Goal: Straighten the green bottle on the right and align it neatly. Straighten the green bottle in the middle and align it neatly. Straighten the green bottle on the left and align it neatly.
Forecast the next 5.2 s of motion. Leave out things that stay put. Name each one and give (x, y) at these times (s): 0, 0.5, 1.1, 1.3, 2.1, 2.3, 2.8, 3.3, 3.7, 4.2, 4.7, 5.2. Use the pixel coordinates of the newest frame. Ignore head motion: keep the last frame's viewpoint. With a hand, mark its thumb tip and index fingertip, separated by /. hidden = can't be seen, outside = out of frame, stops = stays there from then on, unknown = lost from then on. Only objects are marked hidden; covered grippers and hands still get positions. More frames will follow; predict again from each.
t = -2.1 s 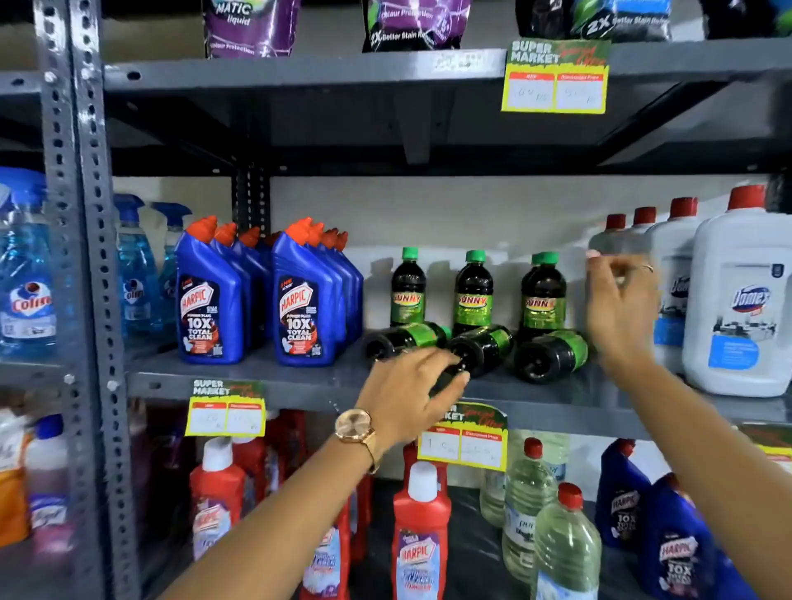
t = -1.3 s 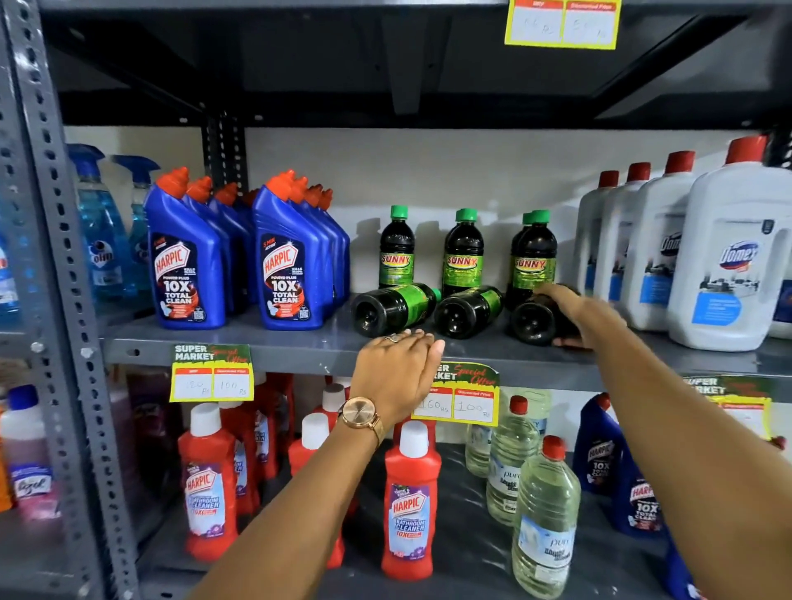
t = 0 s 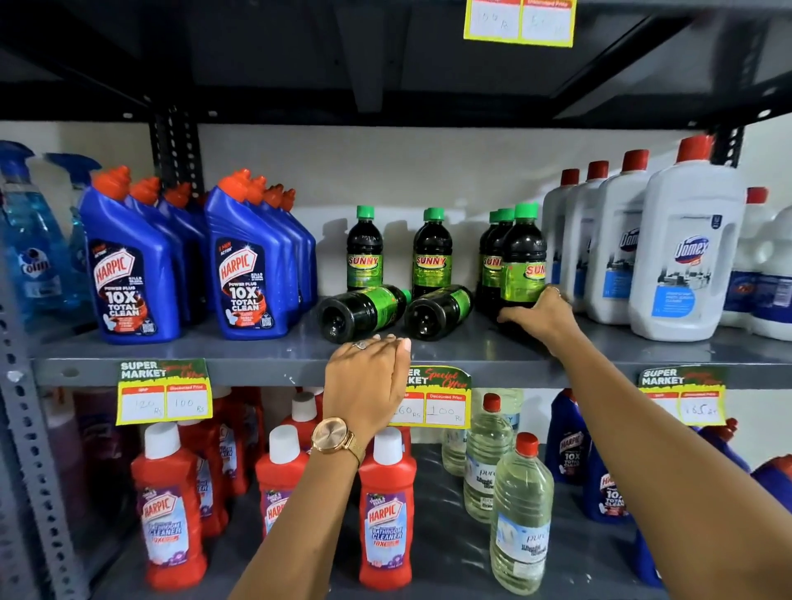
dark Sunny bottle with green cap: (437, 312) (437, 312) (437, 312) (437, 312) (450, 268) (454, 268) (445, 268) stops
dark Sunny bottle with green cap: (364, 312) (364, 312) (364, 312) (364, 312) (364, 312) (364, 312) (364, 312) (364, 312) (364, 312) (364, 312) (354, 313) (358, 269)
left hand: (401, 339)/(396, 356) (399, 338)/(395, 365) (400, 345)/(395, 355) (381, 355)/(379, 347) (377, 350)/(381, 347) (376, 349)/(380, 348) (376, 347)/(380, 348) (377, 349)/(381, 350) (378, 350)/(382, 352) (320, 357)/(307, 342) (309, 355)/(293, 349) (307, 353)/(294, 347)
right hand: (490, 315)/(526, 307) (493, 322)/(547, 295) (496, 269)/(529, 269) (445, 268)/(469, 318) (420, 284)/(489, 262) (424, 300)/(464, 284) (419, 304)/(462, 289) (406, 300)/(458, 289) (410, 310)/(463, 289) (361, 262)/(394, 303) (340, 282)/(369, 313) (328, 287)/(398, 260)

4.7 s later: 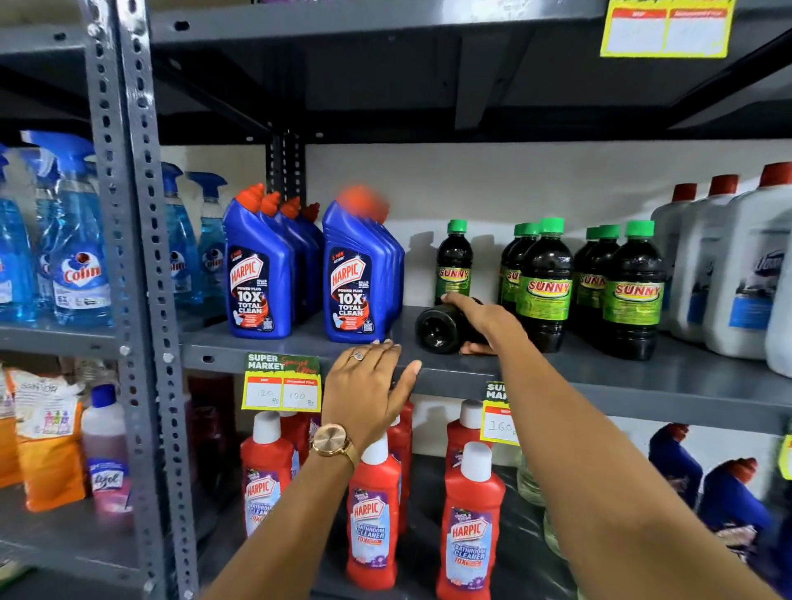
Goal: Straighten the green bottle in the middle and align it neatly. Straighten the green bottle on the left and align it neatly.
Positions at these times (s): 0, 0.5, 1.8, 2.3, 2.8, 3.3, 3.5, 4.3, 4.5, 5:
dark Sunny bottle with green cap: (450, 324) (458, 282) stops
left hand: (413, 362)/(393, 355) (410, 360)/(394, 353) (412, 362)/(397, 357) (473, 345)/(426, 284) (479, 339)/(442, 308) (477, 339)/(437, 303) (477, 337)/(437, 303) (480, 338)/(424, 272) (521, 350)/(516, 335) (560, 359)/(555, 355)
right hand: (439, 293)/(461, 326) (427, 298)/(495, 274) (431, 322)/(471, 297) (522, 330)/(574, 308) (511, 342)/(545, 313) (514, 342)/(549, 310) (513, 342)/(550, 309) (521, 338)/(550, 321) (609, 326)/(640, 323) (597, 344)/(619, 320)

